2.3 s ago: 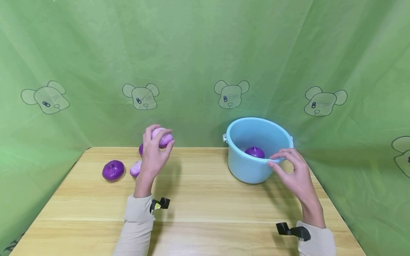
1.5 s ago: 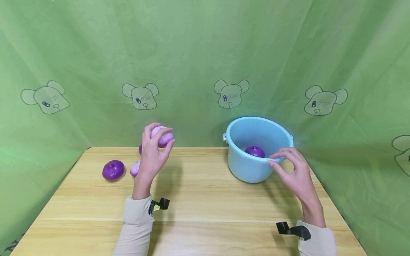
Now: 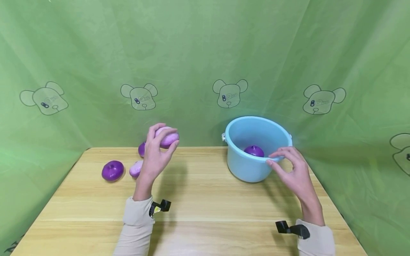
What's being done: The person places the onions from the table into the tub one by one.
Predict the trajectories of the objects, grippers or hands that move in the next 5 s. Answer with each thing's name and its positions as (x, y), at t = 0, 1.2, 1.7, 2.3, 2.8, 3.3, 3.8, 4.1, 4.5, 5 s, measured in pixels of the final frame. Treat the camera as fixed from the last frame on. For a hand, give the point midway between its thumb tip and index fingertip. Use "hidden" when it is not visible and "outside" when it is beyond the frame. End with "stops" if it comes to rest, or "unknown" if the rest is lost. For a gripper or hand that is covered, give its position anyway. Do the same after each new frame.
purple and white onion: (167, 137) (173, 138) (178, 139) (182, 139) (186, 138) (190, 138) (196, 138) (198, 138) (202, 138) (206, 138)
left hand: (188, 136) (194, 137) (198, 138) (203, 138) (206, 138) (210, 138) (216, 138) (218, 138) (222, 139) (226, 139)

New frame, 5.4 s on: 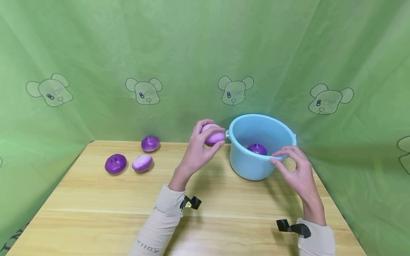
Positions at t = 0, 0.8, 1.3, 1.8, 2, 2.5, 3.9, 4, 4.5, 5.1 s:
purple and white onion: (214, 134) (221, 135) (227, 136) (231, 135) (233, 136) (237, 137) (249, 137) (249, 137) (252, 137) (253, 138)
left hand: (234, 137) (242, 138) (246, 138) (251, 139) (253, 139) (258, 140) (268, 140) stops

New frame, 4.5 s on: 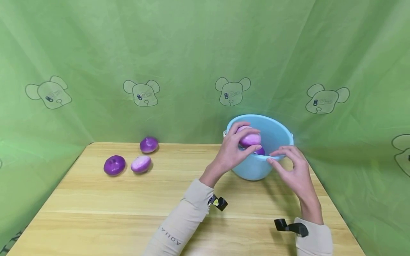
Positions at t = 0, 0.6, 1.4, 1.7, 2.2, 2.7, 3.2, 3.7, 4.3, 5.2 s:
purple and white onion: (249, 137) (250, 139) (250, 140) (251, 140) (251, 140) (251, 140) (250, 140) (240, 147) stops
left hand: (268, 140) (268, 141) (267, 141) (268, 142) (268, 142) (267, 141) (267, 141) (264, 145) (262, 147) (253, 154)

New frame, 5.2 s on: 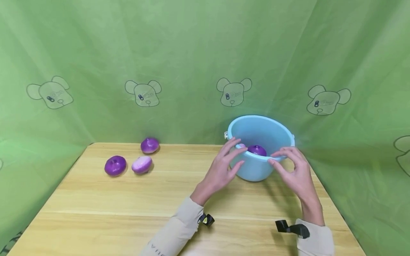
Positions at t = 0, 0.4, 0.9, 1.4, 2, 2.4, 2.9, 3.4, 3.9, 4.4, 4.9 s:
left hand: (254, 154) (249, 155) (241, 152) (233, 148) (228, 145) (223, 143) (218, 141) (214, 139) (210, 138) (205, 137) (202, 137)

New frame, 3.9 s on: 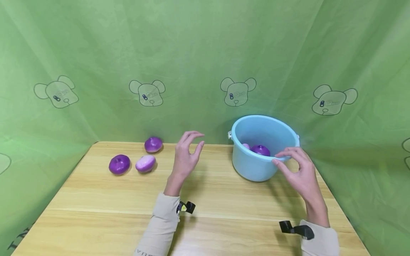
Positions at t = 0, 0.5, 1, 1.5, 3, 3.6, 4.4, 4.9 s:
left hand: (214, 138) (208, 137) (206, 137) (202, 136) (190, 137) (188, 139) (183, 140) (180, 141)

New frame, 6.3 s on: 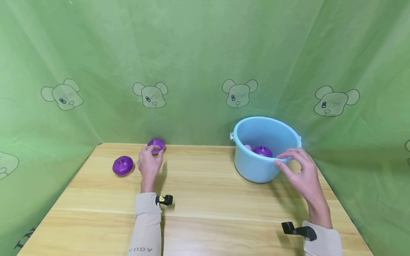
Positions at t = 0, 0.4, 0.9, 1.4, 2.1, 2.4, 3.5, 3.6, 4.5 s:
purple and white onion: (148, 165) (148, 165) (148, 165) (150, 161) (150, 161) (150, 160) (151, 157) (151, 157) (153, 154)

